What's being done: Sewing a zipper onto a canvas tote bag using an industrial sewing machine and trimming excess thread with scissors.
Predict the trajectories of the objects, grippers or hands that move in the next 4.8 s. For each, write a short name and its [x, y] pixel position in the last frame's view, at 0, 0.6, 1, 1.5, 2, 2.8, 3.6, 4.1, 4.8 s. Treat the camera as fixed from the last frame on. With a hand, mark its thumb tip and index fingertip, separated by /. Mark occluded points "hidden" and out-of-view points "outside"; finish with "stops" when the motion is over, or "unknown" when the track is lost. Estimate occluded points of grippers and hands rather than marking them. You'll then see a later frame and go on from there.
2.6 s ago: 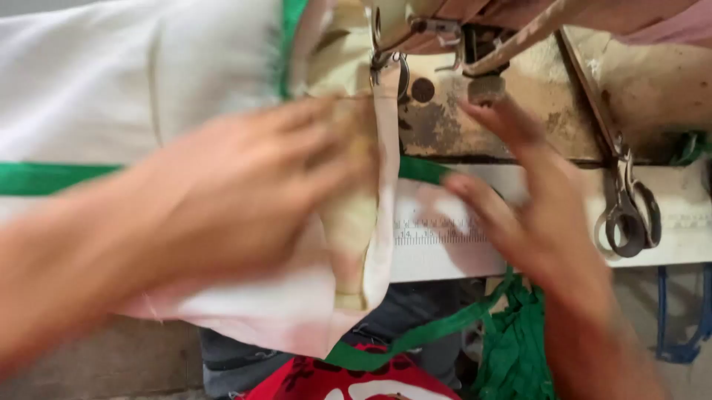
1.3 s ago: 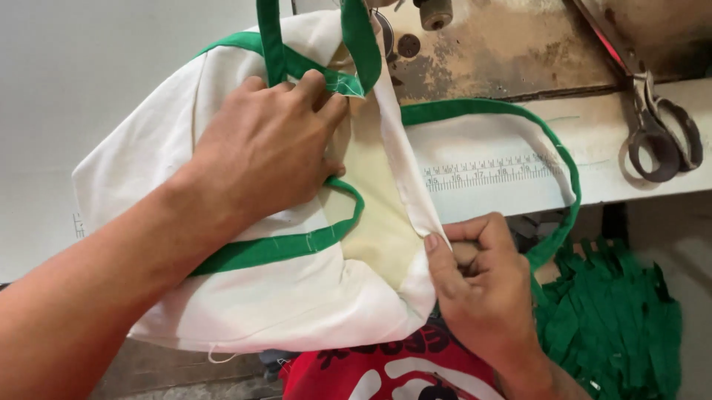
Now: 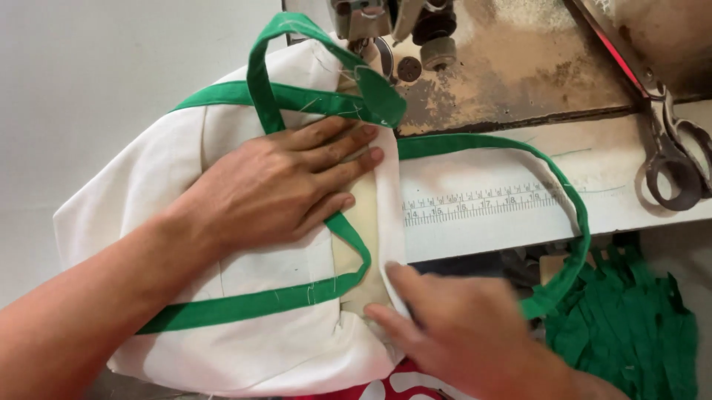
white canvas tote bag with green handles: [245, 228] [239, 218] [237, 224] [223, 210] [228, 210] [227, 201] [220, 174] [219, 182] [214, 163]
left hand: [355, 202]/[385, 148] [284, 98]/[273, 100] [333, 186]/[330, 75] [286, 135]/[248, 33] [304, 204]/[337, 180] [331, 209]/[370, 132] [318, 163]/[361, 94] [318, 164]/[364, 94] [332, 181]/[365, 88]
right hand: [371, 313]/[392, 269] [379, 218]/[372, 144] [381, 222]/[371, 148] [379, 219]/[370, 147] [399, 232]/[376, 146] [381, 207]/[370, 129] [376, 171]/[364, 99] [370, 166]/[362, 94] [381, 179]/[374, 79]

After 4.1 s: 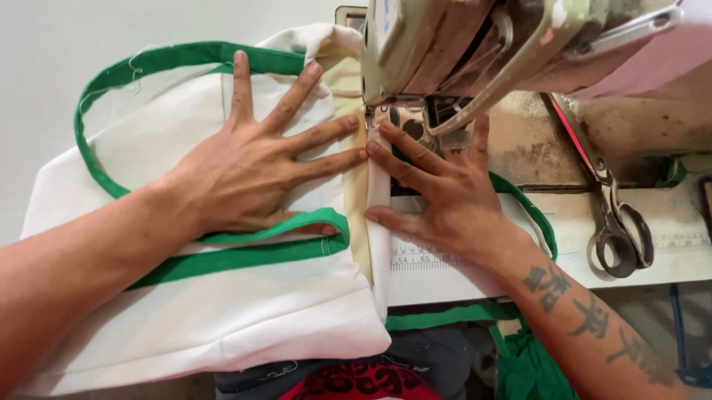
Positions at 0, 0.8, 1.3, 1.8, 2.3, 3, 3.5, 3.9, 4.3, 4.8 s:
white canvas tote bag with green handles: [222, 211] [223, 194] [218, 198] [253, 233] [250, 263] [254, 272] [247, 278] [236, 293] [236, 295] [241, 290]
green zipper: hidden hidden hidden hidden [303, 342] [321, 332] [321, 333] [314, 350] [303, 354] [318, 327]
left hand: [321, 203]/[375, 150] [334, 222]/[376, 145] [323, 222]/[368, 145] [262, 229]/[287, 249] [225, 356]/[269, 355] [274, 384]/[296, 387] [303, 396]/[301, 361] outside/[317, 318] [286, 393]/[250, 248] [312, 338]/[255, 193]
right hand: [366, 209]/[371, 147] [377, 224]/[385, 139] unknown

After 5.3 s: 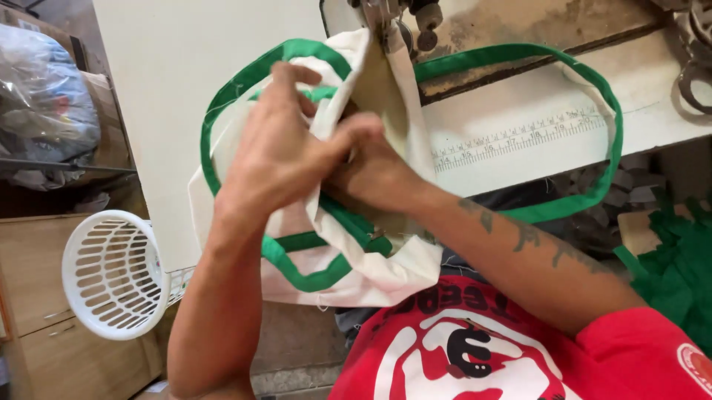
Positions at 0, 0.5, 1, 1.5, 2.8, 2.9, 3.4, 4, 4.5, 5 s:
white canvas tote bag with green handles: [317, 183] [318, 188] [314, 181] [323, 195] [318, 201] [318, 201] [319, 200] [316, 195] [314, 182] [307, 167]
green zipper: [347, 217] [329, 141] [416, 282] [414, 180] [405, 173] [404, 174] [400, 175] [404, 175] [399, 146] [394, 138]
left hand: [360, 109]/[317, 94] [323, 98]/[303, 117] [306, 75]/[288, 116] [352, 224]/[345, 220] [403, 255]/[413, 235] [401, 251]/[409, 239] [408, 260]/[420, 242] [403, 149]/[394, 126] [401, 161]/[385, 88] [398, 162]/[378, 87]
right hand: [315, 167]/[313, 136] [347, 108]/[364, 96] [511, 368]/[513, 377] [407, 115]/[432, 101] [480, 226]/[435, 229] [486, 224]/[434, 236] [444, 238]/[459, 261] [432, 237]/[475, 265] [443, 252]/[456, 281] [413, 103]/[434, 97]

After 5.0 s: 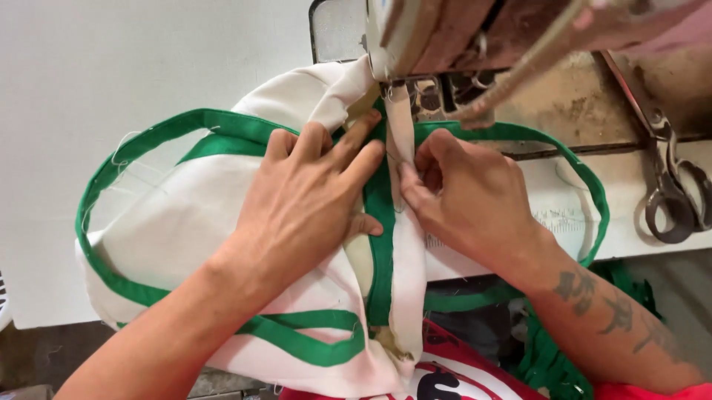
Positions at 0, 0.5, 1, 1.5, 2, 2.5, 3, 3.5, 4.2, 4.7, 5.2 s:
white canvas tote bag with green handles: [261, 228] [259, 221] [261, 230] [259, 226] [261, 227] [258, 225] [256, 224] [253, 222] [251, 216] [252, 235] [270, 235]
green zipper: [379, 211] [380, 209] [381, 210] [385, 208] [386, 207] [384, 203] [385, 207] [378, 202] [383, 192] [381, 207] [386, 222]
left hand: [377, 235]/[372, 149] [378, 240]/[372, 150] [378, 236]/[381, 136] [391, 234]/[392, 122] [393, 229]/[385, 124] [390, 223]/[384, 128] [396, 233]/[384, 136] [386, 234]/[363, 155] [389, 222]/[375, 132] [385, 233]/[383, 134] [389, 309]/[378, 286]
right hand: [405, 170]/[430, 169] [414, 149]/[429, 160] [415, 150]/[431, 155] [417, 152]/[434, 155] [409, 163]/[427, 171] [398, 201]/[413, 180] [396, 184]/[392, 126] [389, 185]/[384, 130] unknown

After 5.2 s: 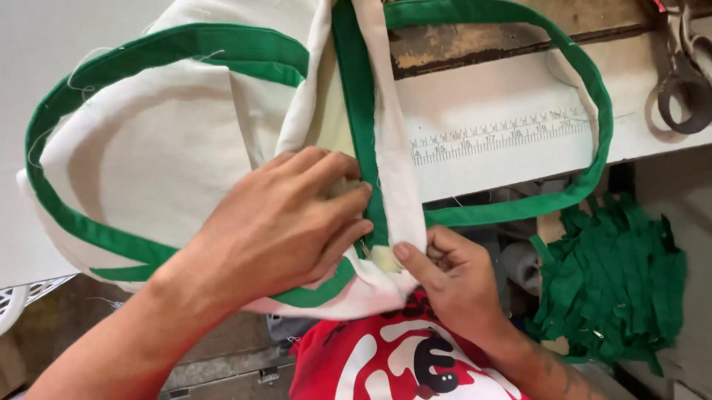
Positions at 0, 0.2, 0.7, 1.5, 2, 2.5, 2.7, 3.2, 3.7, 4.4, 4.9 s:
white canvas tote bag with green handles: [234, 156] [235, 161] [229, 177] [222, 160] [212, 158] [207, 160] [207, 162] [209, 148] [207, 129] [173, 114] [212, 145]
green zipper: [360, 122] [364, 128] [348, 129] [355, 114] [348, 119] [351, 120] [352, 125] [351, 111] [341, 80] [327, 59] [342, 81]
left hand: [372, 221]/[359, 200] [385, 192]/[354, 184] [346, 203]/[338, 178] [376, 193]/[368, 141] [373, 197]/[371, 140] [369, 158]/[344, 84] [367, 159]/[348, 81] [361, 149]/[358, 87] [348, 115]/[344, 53] [343, 225]/[339, 210] [408, 355]/[387, 264]
right hand: [401, 243]/[427, 269] [421, 240]/[453, 278] [401, 268]/[429, 295] [399, 256]/[413, 272] [395, 195]/[418, 164] [377, 174]/[361, 67] [375, 175]/[361, 65] [377, 161]/[358, 67] [368, 127]/[344, 35] [362, 97]/outside [402, 199]/[438, 212]

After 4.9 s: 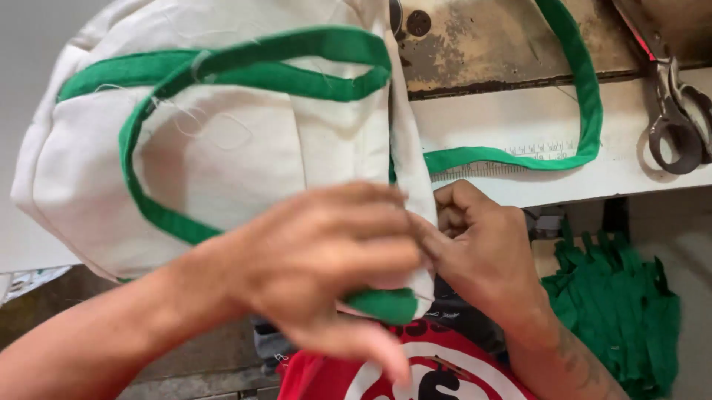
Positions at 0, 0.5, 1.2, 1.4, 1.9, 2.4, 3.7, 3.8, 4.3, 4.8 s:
white canvas tote bag with green handles: [228, 144] [223, 138] [220, 140] [217, 139] [218, 125] [216, 115] [219, 97] [213, 92] [197, 58] [210, 100]
green zipper: [358, 96] [370, 116] [367, 118] [365, 119] [366, 109] [365, 82] [355, 34] [353, 27] outside hidden
left hand: [406, 362]/[389, 272] [356, 245]/[376, 180] [361, 243]/[372, 180] [362, 239]/[368, 182] [370, 201]/[380, 135] [357, 94]/[287, 63] [354, 113]/[376, 82] [352, 105]/[373, 73] [333, 62]/[367, 41] [370, 284]/[350, 280]
right hand: [405, 215]/[439, 230] [407, 227]/[422, 231] [399, 238]/[402, 232] [393, 238]/[401, 234] [406, 242]/[410, 215] [387, 185]/[384, 77] [383, 159]/[371, 52] [381, 154]/[371, 44] [379, 118]/[382, 6] [445, 120]/[460, 87]

